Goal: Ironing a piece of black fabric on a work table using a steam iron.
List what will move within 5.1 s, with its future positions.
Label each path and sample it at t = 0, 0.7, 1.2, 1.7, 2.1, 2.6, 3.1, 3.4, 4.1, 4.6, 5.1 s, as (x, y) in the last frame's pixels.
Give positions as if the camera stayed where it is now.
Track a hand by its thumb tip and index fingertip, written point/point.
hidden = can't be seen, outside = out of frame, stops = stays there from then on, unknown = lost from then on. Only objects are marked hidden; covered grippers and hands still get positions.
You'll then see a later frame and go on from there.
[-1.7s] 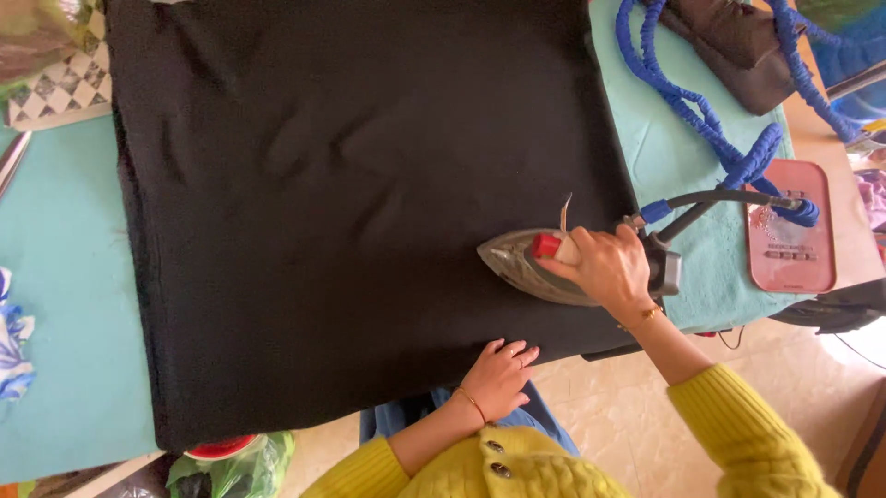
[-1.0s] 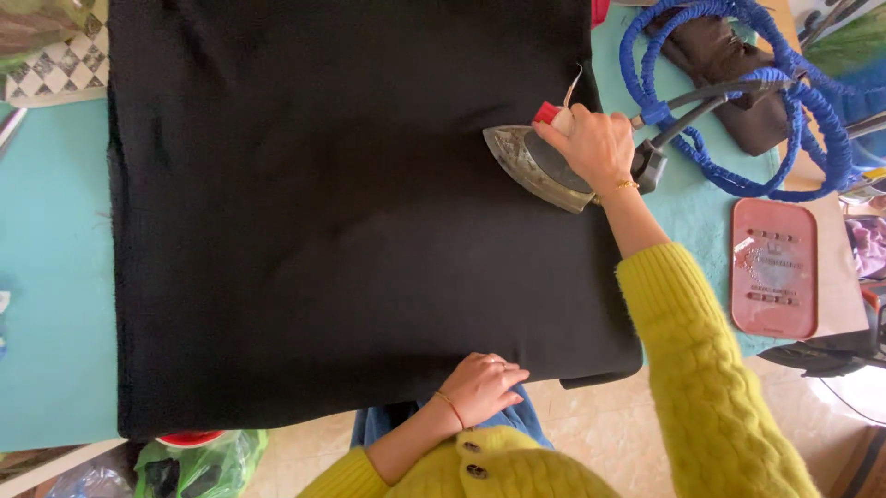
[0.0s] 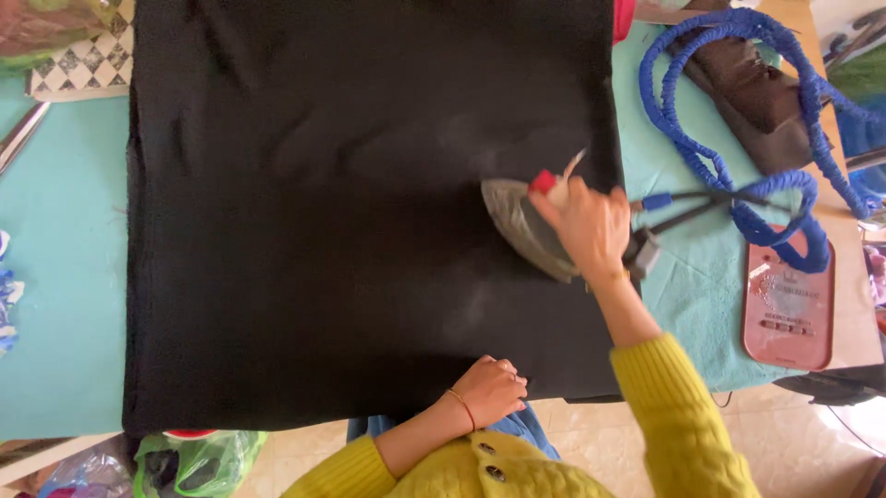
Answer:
steam iron with red handle and blue hose: (556, 228) (554, 152) (548, 302) (515, 227) (494, 133) (498, 177) (533, 324) (534, 262) (524, 161) (547, 337) (537, 294)
left hand: (525, 406)/(514, 400) (515, 393)/(521, 376) (386, 305)/(358, 272) (232, 307)/(190, 292) (218, 308)/(175, 296) (257, 298)/(214, 280) (261, 300)/(219, 280) (260, 296)/(218, 278) (258, 300)/(217, 280) (259, 299)/(218, 281) (352, 261)/(332, 227)
right hand: (532, 195)/(575, 207) (536, 99)/(570, 115) (532, 283)/(571, 288) (489, 197)/(528, 197) (470, 82)/(509, 96) (476, 130)/(514, 141) (504, 311)/(545, 308) (505, 243)/(545, 240) (498, 108)/(535, 120) (521, 323)/(559, 310) (510, 290)/(548, 280)

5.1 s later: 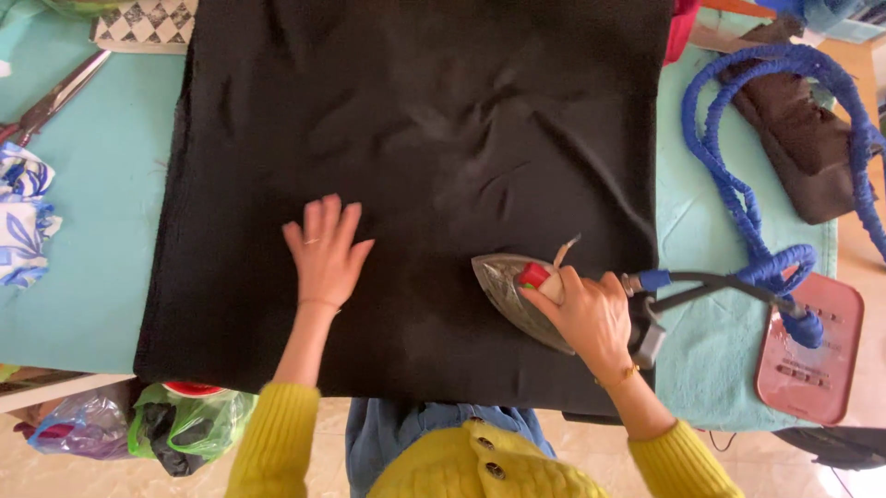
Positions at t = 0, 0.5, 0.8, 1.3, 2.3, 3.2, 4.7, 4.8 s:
steam iron with red handle and blue hose: (551, 302) (525, 249) (508, 174) (510, 146) (536, 216) (536, 234) (552, 335) (552, 335)
left hand: (371, 244)/(357, 208) (392, 146)/(382, 110) (374, 124)/(360, 90) (376, 117)/(358, 86) (512, 362)/(525, 315) (458, 323)/(455, 307) (278, 176)/(248, 152) (273, 179)/(240, 157)
right hand: (524, 293)/(564, 288) (493, 226)/(533, 219) (474, 131)/(515, 118) (480, 95)/(519, 99) (508, 175)/(552, 172) (510, 207)/(551, 203) (659, 122)/(643, 92) (632, 152)/(621, 119)

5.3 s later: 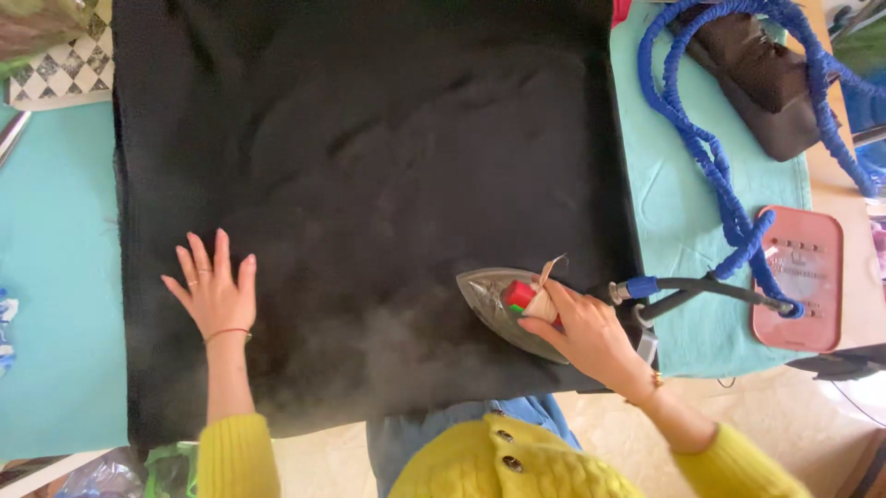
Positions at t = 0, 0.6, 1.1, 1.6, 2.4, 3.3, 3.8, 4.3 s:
steam iron with red handle and blue hose: (540, 315) (543, 242) (544, 225) (553, 293) (528, 330) (558, 255) (540, 142) (545, 197)
left hand: (251, 260)/(218, 233) (219, 257)/(185, 232) (221, 257)/(187, 232) (224, 256)/(190, 231) (284, 230)/(254, 208) (492, 376)/(505, 330) (535, 390)/(556, 350) (525, 353)/(512, 360)
right hand: (524, 327)/(537, 278) (519, 207)/(557, 217) (518, 188)/(558, 203) (531, 261)/(572, 267) (505, 337)/(551, 320) (539, 239)/(570, 214) (513, 91)/(553, 94) (517, 157)/(554, 158)

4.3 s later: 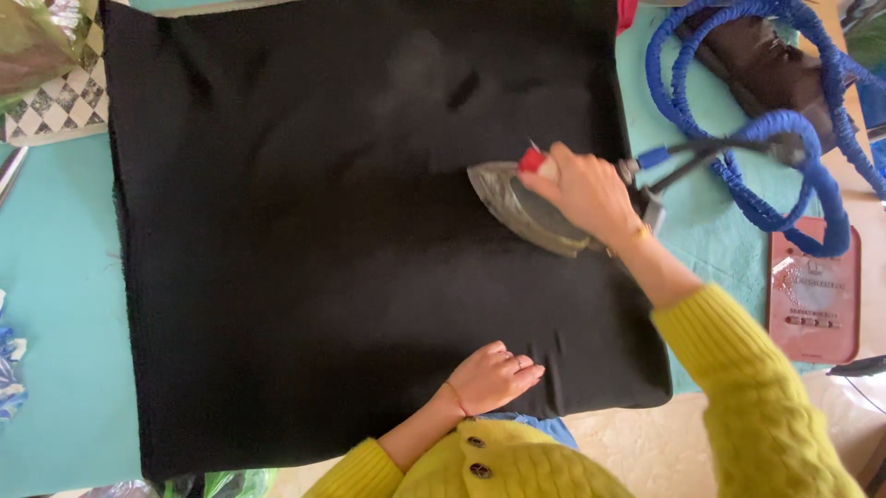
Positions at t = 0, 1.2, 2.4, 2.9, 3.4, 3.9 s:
steam iron with red handle and blue hose: (551, 208) (567, 162) (598, 152) (598, 155) (593, 222) (595, 307)
left hand: (536, 372)/(524, 380) (525, 402)/(530, 393) (233, 333)/(192, 314) stops
right hand: (523, 176)/(561, 174) (547, 111)/(584, 119) (599, 89)/(622, 115) (600, 91)/(629, 111) (594, 170)/(615, 192) (585, 276)/(616, 275)

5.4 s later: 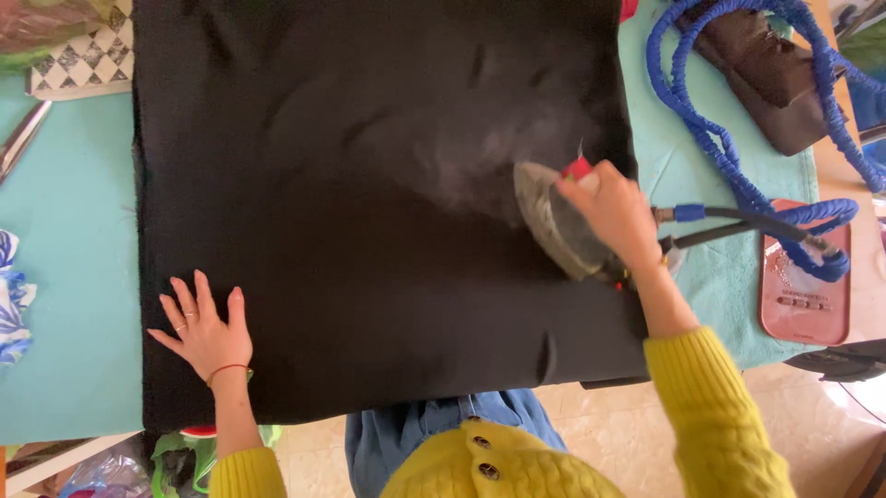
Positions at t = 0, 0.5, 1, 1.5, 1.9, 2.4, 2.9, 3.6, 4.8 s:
steam iron with red handle and blue hose: (579, 224) (443, 235) (442, 138) (436, 140) (435, 134) (417, 181) (384, 217) (380, 99) (362, 171)
left hand: (236, 294)/(197, 274) (203, 268)/(174, 240) (178, 266)/(144, 243) (204, 214)/(176, 182) (183, 202)/(149, 168) (174, 174)/(153, 142) (162, 171)/(147, 141) stops
right hand: (559, 186)/(596, 197) (417, 206)/(455, 199) (421, 73)/(460, 92) (416, 78)/(458, 93) (415, 77)/(455, 89) (402, 136)/(439, 151) (365, 187)/(405, 189) (354, 37)/(394, 59) (336, 132)/(377, 141)

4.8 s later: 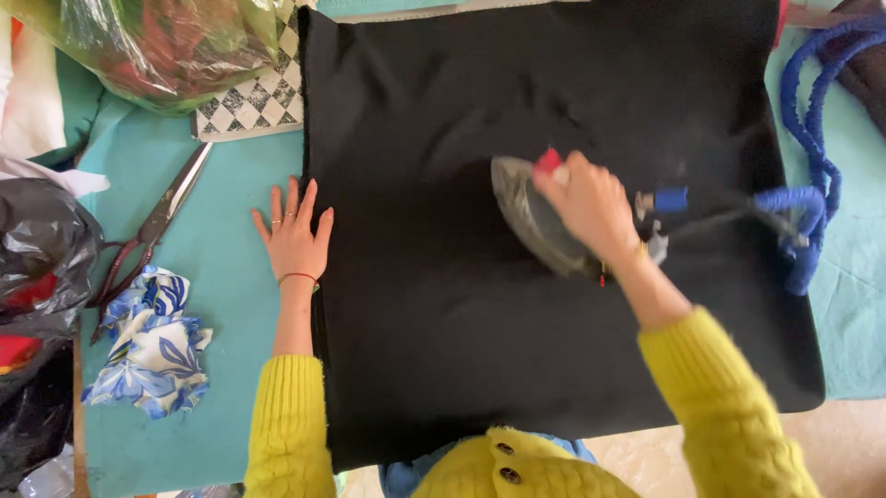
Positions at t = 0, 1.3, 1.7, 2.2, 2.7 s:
steam iron with red handle and blue hose: (556, 217) (507, 189) (505, 185) (510, 177) (533, 337)
right hand: (536, 180)/(568, 186) (480, 148)/(512, 149) (474, 145)/(512, 141) (483, 136)/(519, 142) (506, 329)/(535, 311)

